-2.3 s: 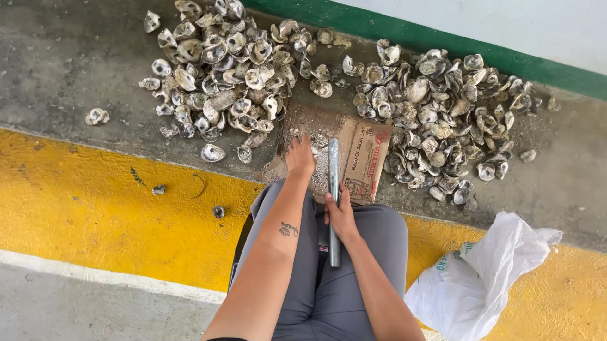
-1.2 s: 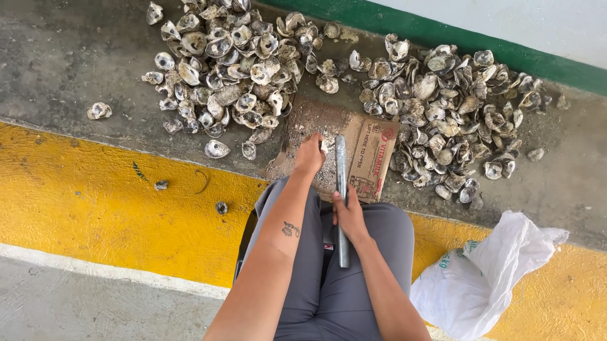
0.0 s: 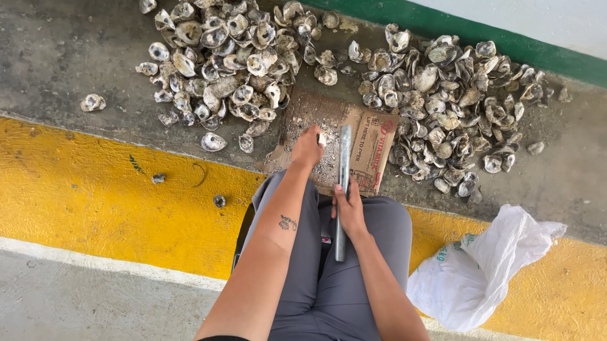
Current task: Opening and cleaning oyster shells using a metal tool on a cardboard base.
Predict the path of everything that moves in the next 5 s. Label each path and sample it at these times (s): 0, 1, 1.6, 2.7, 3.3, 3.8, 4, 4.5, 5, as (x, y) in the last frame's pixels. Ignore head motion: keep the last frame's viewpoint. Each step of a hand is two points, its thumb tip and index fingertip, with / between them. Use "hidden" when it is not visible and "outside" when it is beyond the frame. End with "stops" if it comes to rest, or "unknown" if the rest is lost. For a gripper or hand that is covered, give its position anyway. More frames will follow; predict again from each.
metal pipe tool: (342, 193) (340, 194) (344, 193) (369, 191) (453, 135) (462, 133) (456, 135) (376, 177) (347, 201)
grey-beige oyster shell: hidden hidden hidden hidden (438, 137) (438, 144) (416, 136) (334, 143) (322, 146)
left hand: (318, 146)/(318, 132) (318, 148)/(317, 133) (319, 146)/(318, 132) (279, 104)/(260, 95) (336, 158)/(334, 150) (337, 163)/(336, 156) (347, 163)/(348, 161) (332, 148)/(333, 141) (317, 157)/(316, 138)
right hand: (337, 186)/(342, 175) (332, 186)/(340, 176) (338, 185)/(344, 174) (367, 180)/(365, 175) (436, 142)/(451, 135) (444, 135)/(454, 131) (434, 132)/(444, 132) (357, 171)/(365, 167) (340, 188)/(341, 186)

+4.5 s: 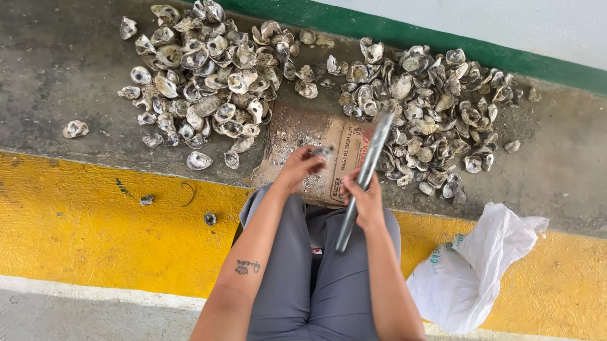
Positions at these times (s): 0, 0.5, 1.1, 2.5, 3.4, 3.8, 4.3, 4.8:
metal pipe tool: (364, 182) (338, 207) (335, 204) (332, 206) (335, 202) (332, 202) (329, 207) (335, 203)
left hand: (321, 157)/(322, 150) (307, 167)/(306, 149) (314, 166)/(306, 149) (307, 160)/(310, 153) (305, 160)/(310, 148) (309, 159)/(308, 149) (305, 160)/(307, 147) (311, 157)/(310, 149)
right hand: (345, 177)/(353, 174) (330, 195)/(332, 193) (327, 193)/(330, 192) (324, 194)/(327, 192) (325, 192)/(334, 185) (321, 193)/(330, 190) (319, 196)/(326, 191) (329, 191)/(329, 195)

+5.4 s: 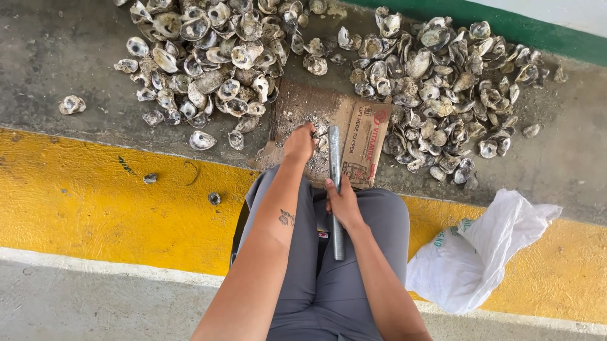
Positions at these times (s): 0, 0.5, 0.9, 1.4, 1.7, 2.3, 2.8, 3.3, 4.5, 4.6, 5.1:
metal pipe tool: (336, 192) (340, 187) (341, 186) (336, 192) (340, 188) (339, 188) (340, 188) (336, 192) (355, 184) (354, 185) (387, 171)
grey-beige oyster shell: (321, 139) (322, 138) (322, 137) (320, 140) (321, 137) (322, 138) (321, 138) (319, 137) (320, 128) (312, 106) (264, 40)
left hand: (314, 141)/(313, 131) (316, 140)/(314, 132) (316, 140)/(314, 131) (314, 141)/(313, 132) (314, 139)/(313, 131) (314, 140)/(313, 130) (313, 140)/(311, 131) (313, 140)/(312, 130) (315, 132)/(312, 125) (305, 112)/(300, 108) (308, 144)/(302, 148)
right hand: (327, 180)/(331, 182) (332, 176)/(335, 173) (334, 175)/(336, 180) (325, 179)/(331, 185) (331, 176)/(337, 174) (331, 176)/(335, 176) (331, 176)/(336, 175) (327, 178)/(329, 180) (354, 169)/(352, 172) (355, 170)/(352, 171) (377, 158)/(385, 158)

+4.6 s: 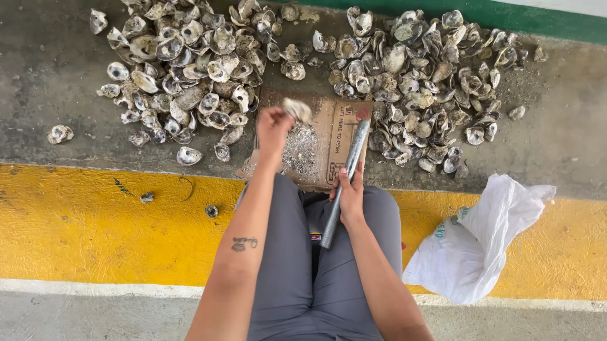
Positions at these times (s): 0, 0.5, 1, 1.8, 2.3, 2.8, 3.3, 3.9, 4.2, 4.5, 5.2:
metal pipe tool: (344, 184) (376, 167) (408, 123) (366, 167) (350, 192) (339, 185) (338, 180) (339, 183) (332, 187) (330, 190) (336, 182)
grey-beige oyster shell: (297, 110) (239, 50) hidden hidden hidden hidden hidden hidden hidden hidden hidden
round white oyster shell: hidden hidden hidden (347, 147) (334, 157) (297, 135) (301, 136) (307, 133) (303, 133) stops
left hand: (289, 116)/(284, 113) (295, 148)/(290, 152) (312, 153)/(308, 144) (345, 170)/(332, 142) (331, 163)/(330, 161) (298, 132)/(300, 133) (298, 147)/(300, 141) (302, 144)/(304, 129) (301, 144)/(297, 129) (296, 143)/(298, 132) (299, 145)/(299, 133)
right hand: (343, 169)/(342, 170) (364, 155)/(372, 154) (393, 120)/(413, 114) (358, 156)/(363, 147) (343, 179)/(344, 171) (329, 189)/(330, 183) (327, 188)/(331, 183) (327, 191)/(331, 190) (322, 197)/(331, 184) (320, 201)/(332, 186) (325, 194)/(343, 180)

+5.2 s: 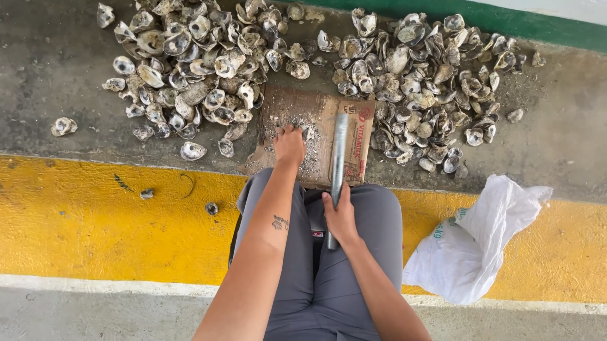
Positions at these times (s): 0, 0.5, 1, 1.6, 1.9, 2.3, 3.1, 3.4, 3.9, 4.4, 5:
metal pipe tool: (337, 182) (328, 189) (328, 187) (322, 191) (332, 185) (331, 187) (327, 190) (327, 192) (326, 191) (326, 191) (334, 184)
right hand: (326, 194)/(344, 180) (321, 197)/(334, 183) (318, 200)/(332, 184) (317, 183)/(322, 186) (322, 182)/(327, 179) (321, 183)/(328, 177) (318, 184)/(326, 177) (320, 183)/(329, 179) (316, 185)/(325, 180) (317, 184)/(325, 179) (329, 179)/(332, 173)

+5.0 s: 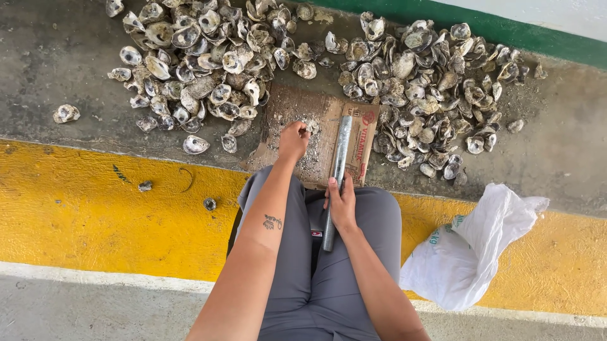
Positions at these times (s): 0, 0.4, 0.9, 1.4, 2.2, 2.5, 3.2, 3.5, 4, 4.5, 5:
round white oyster shell: (310, 128) (309, 142) (303, 129) (303, 128) (305, 130) stops
left hand: (307, 135)/(305, 131) (308, 127)/(307, 138) (303, 136)/(294, 122) (306, 135)/(302, 120) (306, 135)/(303, 120) (305, 138)/(301, 124) stops
right hand: (332, 178)/(335, 173) (331, 177)/(332, 176) (324, 181)/(330, 175) (321, 180)/(331, 170) (322, 180)/(335, 169) (318, 181)/(330, 173) (316, 182)/(327, 174) (323, 179)/(335, 168) (317, 183)/(326, 176) (319, 182)/(335, 172) (323, 181)/(335, 169)

